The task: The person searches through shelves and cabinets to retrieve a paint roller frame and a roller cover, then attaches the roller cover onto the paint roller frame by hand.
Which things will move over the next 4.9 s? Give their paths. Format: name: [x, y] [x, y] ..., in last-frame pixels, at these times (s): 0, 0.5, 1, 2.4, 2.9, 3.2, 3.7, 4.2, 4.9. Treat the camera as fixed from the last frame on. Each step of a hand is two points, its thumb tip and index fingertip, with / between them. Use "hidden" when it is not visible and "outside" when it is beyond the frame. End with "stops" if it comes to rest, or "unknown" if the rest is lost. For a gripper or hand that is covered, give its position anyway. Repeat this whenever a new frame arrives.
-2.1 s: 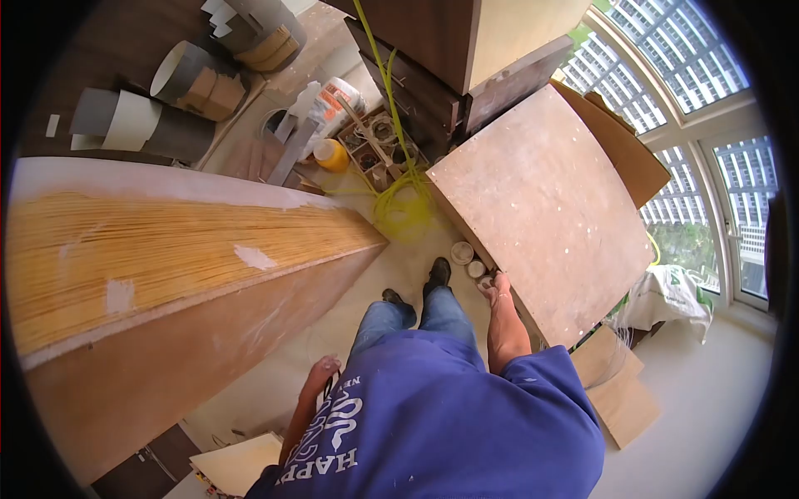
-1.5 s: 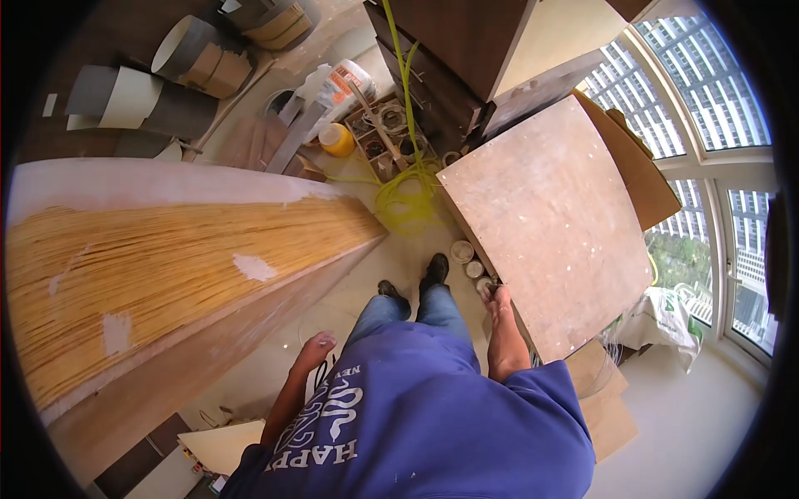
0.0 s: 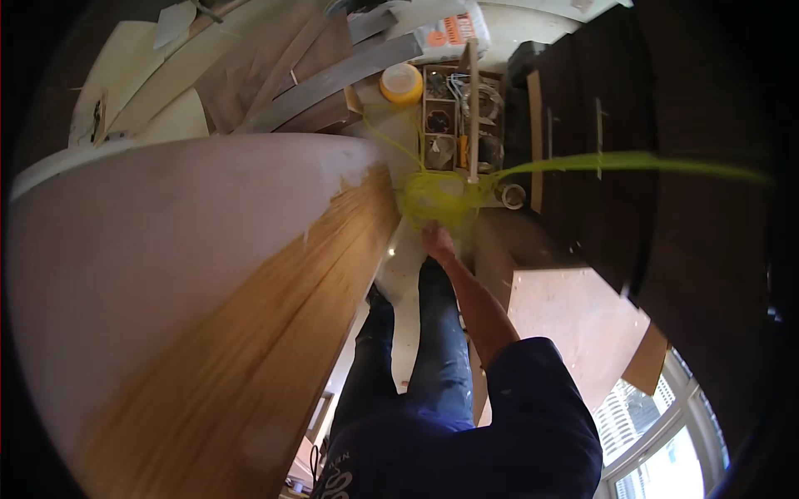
paint roller frame with yellow handle: [459, 125] [459, 125] [459, 125] [426, 163] [442, 233] [459, 313] [443, 429] [464, 439] [501, 423]
left hand: [227, 383]/[218, 379] [288, 264]/[284, 254] [304, 246]/[300, 239] [289, 280]/[284, 275] [241, 425]/[233, 424] outside outside outside [523, 456]/[519, 452]
right hand: [422, 229]/[428, 224] [440, 143]/[450, 137] [449, 135]/[458, 132] [423, 163]/[432, 160] [429, 284]/[435, 279] [437, 390]/[446, 386] [416, 477]/[425, 478] [431, 496]/[437, 490] [472, 491]/[475, 489]

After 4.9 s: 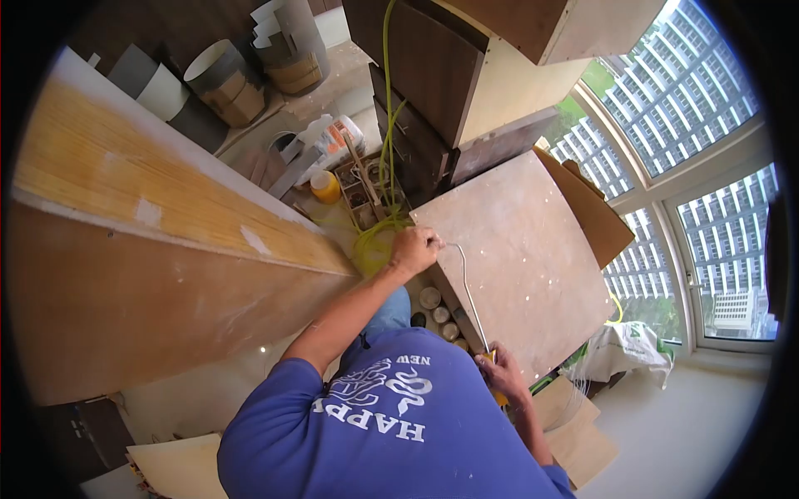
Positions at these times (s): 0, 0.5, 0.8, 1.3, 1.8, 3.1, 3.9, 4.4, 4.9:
paint roller frame with yellow handle: [472, 306] [492, 283] [497, 237] [476, 207] [480, 210] [477, 209] [470, 209] stops
dark wooden drawer with metal handle: [404, 160] [404, 160] [404, 160] [404, 160] [401, 155] [388, 164] [374, 161] [368, 162] [363, 157]
left hand: [443, 242]/[438, 243] [433, 219]/[431, 227] [408, 195]/[407, 188] [403, 163]/[404, 157] [402, 160]/[400, 156] [385, 179]/[382, 174] [400, 188]/[384, 168] stops
right hand: [478, 356]/[483, 356] [481, 327]/[485, 328] [478, 245]/[487, 251] [461, 211]/[483, 217] [468, 215]/[486, 221] [463, 212]/[481, 219] [456, 211]/[476, 221] stops

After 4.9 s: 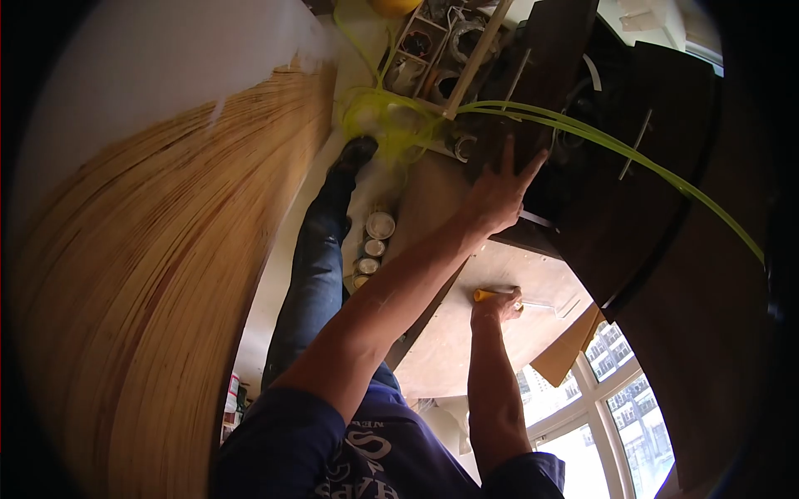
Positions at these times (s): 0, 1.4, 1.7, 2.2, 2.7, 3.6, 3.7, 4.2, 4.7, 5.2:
dark wooden drawer with metal handle: [549, 112] [640, 168] [640, 168] hidden hidden hidden hidden hidden hidden hidden
dark wooden drawer with metal handle: [639, 156] [640, 170] [634, 170] [611, 194] [594, 185] [595, 204] stops
clear plastic bag of painting supplies: hidden hidden hidden [693, 262] [693, 262] [636, 207] [631, 204] [639, 202] [651, 227] [640, 210]
left hand: [514, 198]/[542, 152] [643, 182]/[642, 175] [633, 166]/[636, 166] [599, 128]/[600, 121] [581, 109]/[577, 109] [643, 189]/[650, 184] [627, 167]/[629, 159] [648, 179]/[634, 164] [667, 218]/[654, 195] [649, 198]/[643, 166]

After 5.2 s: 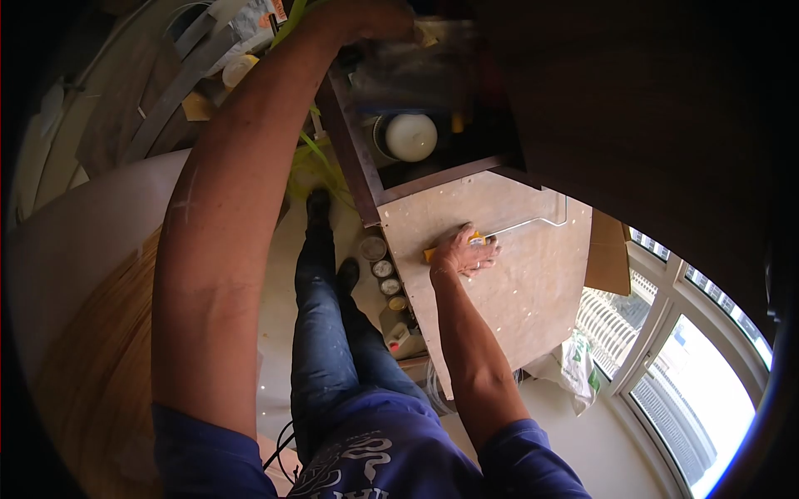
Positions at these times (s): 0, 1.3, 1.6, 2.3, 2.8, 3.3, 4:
clear plastic bag of painting supplies: [412, 60] [411, 64] [415, 59] [415, 60] [415, 62] [415, 60] [420, 46]
left hand: [421, 40]/[410, 24] [410, 45]/[400, 36] [405, 34]/[399, 33] [403, 43]/[412, 37] [410, 54]/[414, 39] [420, 57]/[414, 37] [403, 49]/[421, 35]

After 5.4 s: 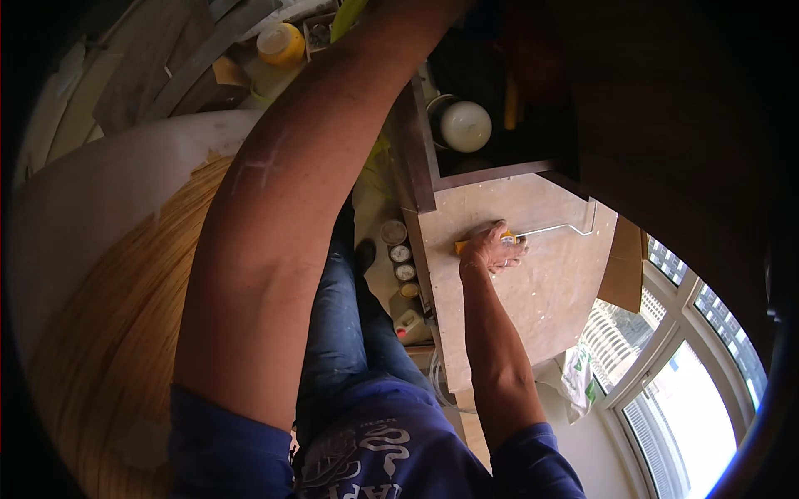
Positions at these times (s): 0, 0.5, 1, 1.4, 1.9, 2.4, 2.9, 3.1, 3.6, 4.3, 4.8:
red plastic bag: [536, 56] [534, 71] [525, 132] [532, 134] [555, 122] [549, 97] [538, 60] [530, 84] [530, 30] hidden hidden
left hand: outside [533, 119]/[542, 103] [555, 137]/[547, 129] [558, 140]/[551, 133] [566, 141]/[573, 142] [560, 105]/[550, 106] [512, 42]/[500, 31] [488, 67]/[500, 59] outside outside [494, 77]/[503, 71]

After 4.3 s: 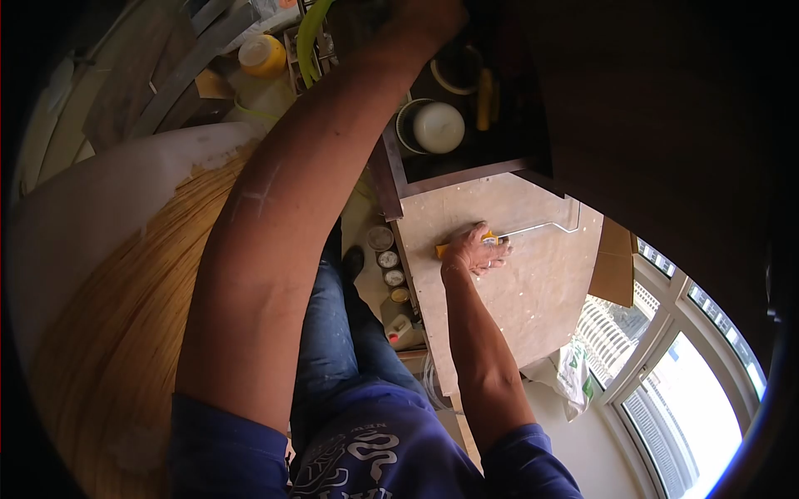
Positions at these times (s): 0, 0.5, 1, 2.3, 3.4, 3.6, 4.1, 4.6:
left hand: outside [464, 79]/[474, 72] [478, 86]/[499, 79] [466, 104]/[471, 103] [492, 96]/[481, 96] [488, 97]/[475, 96] [484, 88]/[472, 91] [530, 73]/[507, 62]

